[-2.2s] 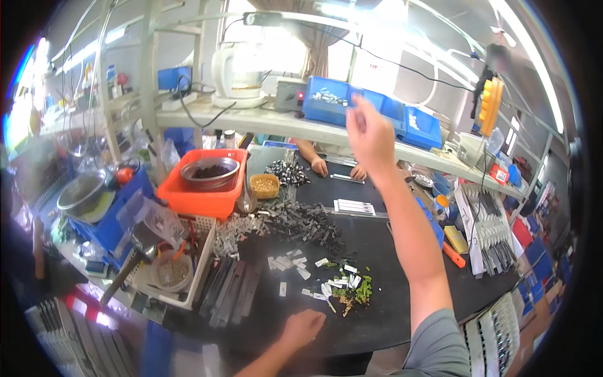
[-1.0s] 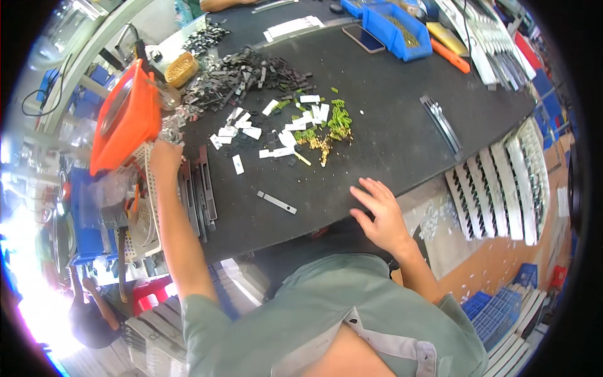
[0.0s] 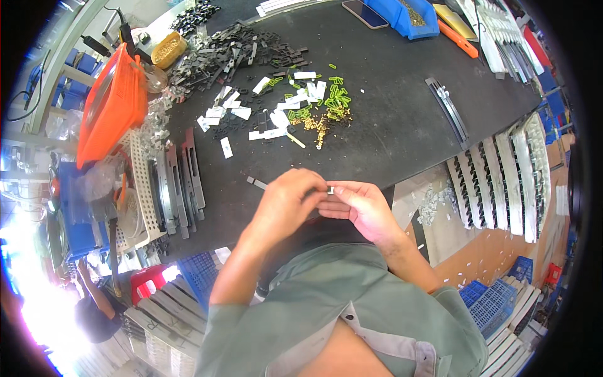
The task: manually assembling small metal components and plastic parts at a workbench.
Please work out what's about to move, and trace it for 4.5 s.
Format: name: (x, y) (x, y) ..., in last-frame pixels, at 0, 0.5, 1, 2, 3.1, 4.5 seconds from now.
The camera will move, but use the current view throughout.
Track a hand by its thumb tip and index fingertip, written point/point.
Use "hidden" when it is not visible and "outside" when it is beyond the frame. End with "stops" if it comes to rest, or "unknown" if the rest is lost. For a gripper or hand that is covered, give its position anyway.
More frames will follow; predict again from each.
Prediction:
small silver metal bracket: (331, 190) (330, 186) (333, 183) (339, 185) (340, 181) (334, 205)
left hand: (321, 194)/(322, 183) (290, 166)/(284, 162) (268, 161)/(264, 166) (309, 162)/(308, 155) (328, 185)/(329, 180) (321, 203)/(323, 199)
right hand: (341, 186)/(325, 184) (338, 184)/(333, 179) (339, 183)/(334, 176) (342, 189)/(337, 179) (342, 184)/(334, 176) (334, 211)/(329, 197)

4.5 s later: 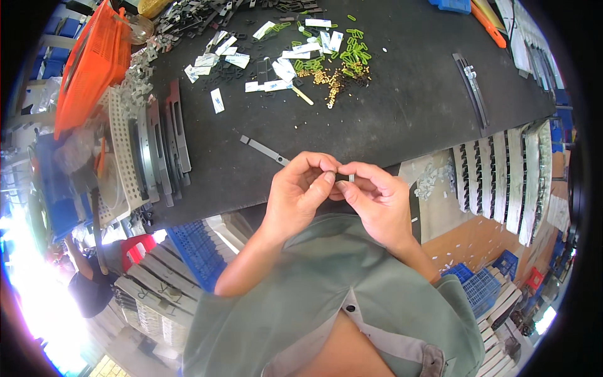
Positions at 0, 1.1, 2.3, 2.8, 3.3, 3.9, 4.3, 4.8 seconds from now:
small silver metal bracket: (345, 177) (352, 155) (346, 126) (347, 128) (349, 122) (353, 130) (328, 139) (332, 151)
left hand: (330, 174)/(332, 168) (296, 135)/(289, 128) (300, 111)/(296, 107) (335, 137)/(337, 127) (313, 144)/(314, 136) (322, 151)/(317, 144) (326, 149)/(320, 145) (285, 167)/(287, 152)
right hand: (344, 185)/(339, 167) (358, 160)/(354, 147) (348, 137)/(346, 118) (346, 140)/(345, 120) (351, 138)/(347, 125) (370, 130)/(358, 124) (348, 140)/(335, 136) (331, 154)/(324, 144)

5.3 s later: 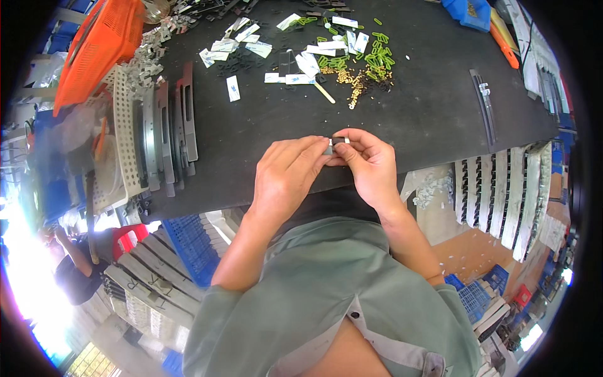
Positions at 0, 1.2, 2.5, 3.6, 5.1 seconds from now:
short flat metal strip: (327, 149) (325, 154) (367, 119) (370, 116) (377, 115)
small silver metal bracket: (339, 141) (335, 153) (400, 123) (402, 122) (414, 123)
left hand: (323, 158)/(322, 144) (323, 161)/(321, 147) (282, 21)/(279, 15) (307, 45)/(306, 40) (283, 138)/(277, 126)
right hand: (339, 145)/(333, 135) (337, 155)/(331, 147) (396, 124)/(394, 118) (398, 124)/(398, 116) (411, 124)/(410, 114)

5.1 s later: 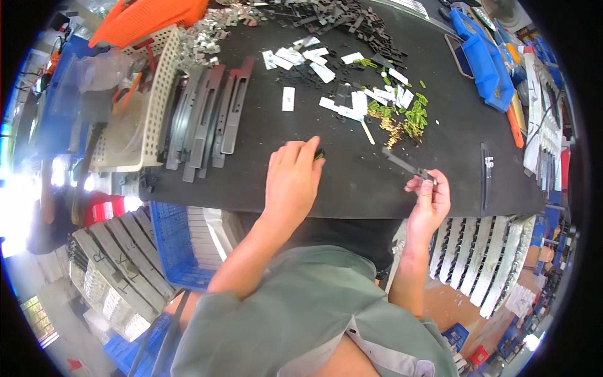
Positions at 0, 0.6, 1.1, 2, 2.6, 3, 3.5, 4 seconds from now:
short flat metal strip: (403, 164) (366, 184) (374, 184) (423, 169) (424, 159) (430, 158) (442, 152) (431, 157)
small silver metal bracket: (429, 178) (400, 189) (409, 188) (449, 185) (446, 176) (447, 174) (457, 170) (451, 173)
long slotted metal housing: (236, 106) (236, 106) (236, 106) (278, 148) (311, 183) stops
small black plastic end piece: (319, 154) (337, 183) (347, 179) (405, 156) (408, 144) (417, 144) stops
left hand: (318, 161)/(317, 148) (342, 192)/(342, 169) (298, 144)/(287, 131) (284, 160)/(274, 156) (351, 127)/(353, 116) (377, 91)/(377, 88) (338, 102)/(339, 92) (298, 164)/(303, 156)
right hand: (427, 179)/(427, 170) (397, 188)/(396, 180) (406, 188)/(405, 181) (450, 186)/(449, 176) (445, 176)/(446, 169) (447, 176)/(447, 168) (457, 172)/(456, 162) (451, 174)/(451, 167)

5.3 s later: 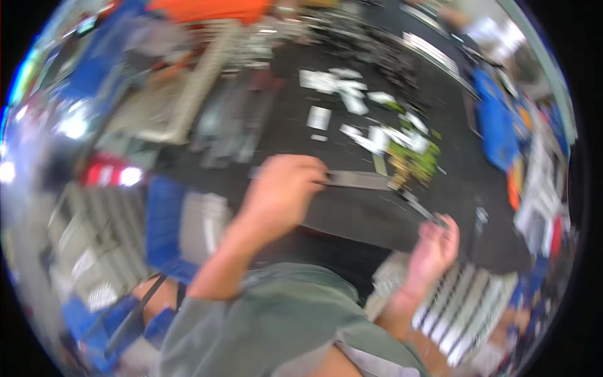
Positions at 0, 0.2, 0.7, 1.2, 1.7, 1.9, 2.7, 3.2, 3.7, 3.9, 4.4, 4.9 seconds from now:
short flat metal strip: (419, 208) (406, 215) (394, 224) hidden hidden hidden hidden hidden hidden hidden hidden hidden
small silver metal bracket: (441, 222) (435, 231) (414, 229) (405, 237) (415, 257) hidden hidden hidden hidden hidden hidden hidden
long slotted metal housing: (330, 178) (321, 182) (342, 203) (370, 223) (374, 239) (369, 236) (345, 208) stops
black adhesive pad with white backing: (318, 118) (318, 118) (318, 118) (318, 118) (318, 118) (318, 118) (320, 116) (359, 209) (338, 241) (343, 232) hidden hidden
left hand: (313, 186)/(316, 182) (303, 183)/(304, 178) (328, 207)/(332, 200) (341, 225)/(373, 222) (354, 245)/(359, 233) (343, 241)/(341, 231) (312, 125)/(303, 124) (343, 208)/(346, 198) (332, 227)/(338, 223) (336, 239)/(343, 228) (343, 260)/(357, 246) (329, 231)/(337, 209)
right hand: (440, 227)/(445, 216) (436, 229)/(436, 222) (408, 229)/(410, 222) (396, 239)/(399, 231) (405, 258)/(412, 244) (409, 257)/(416, 244) (407, 236)/(414, 223) (373, 222)/(365, 213) (344, 251)/(345, 241) (337, 256)/(341, 244) (356, 252)/(355, 259) (334, 258)/(340, 265)

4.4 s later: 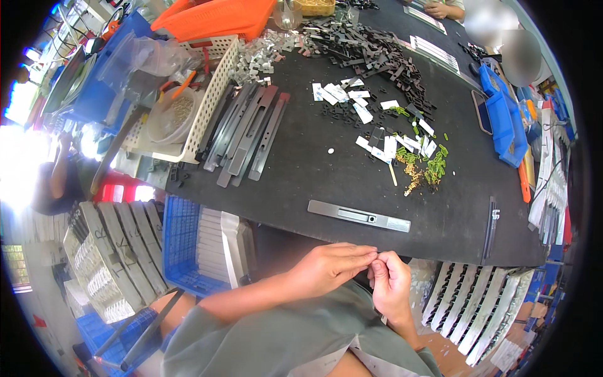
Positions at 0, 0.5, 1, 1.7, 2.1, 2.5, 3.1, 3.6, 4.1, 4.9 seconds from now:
long slotted metal housing: (359, 216) (359, 216) (359, 216) (359, 216) (435, 241) (481, 220) (490, 225) stops
left hand: (360, 268)/(374, 254) (346, 242)/(352, 220) (361, 227)/(364, 216) (337, 220)/(348, 201) (370, 258)/(375, 236) (344, 222)/(348, 219) (324, 166)/(325, 151) (266, 78)/(257, 73) (382, 222)/(394, 201) (347, 197)/(350, 189)
right hand: (373, 260)/(372, 266) (352, 266)/(358, 272) (319, 231)/(323, 208) (354, 257)/(360, 242) (422, 250)/(419, 238) (481, 233)/(487, 234) (468, 229)/(478, 223) (444, 231)/(453, 220) (393, 227)/(393, 208) (396, 231)/(391, 219)

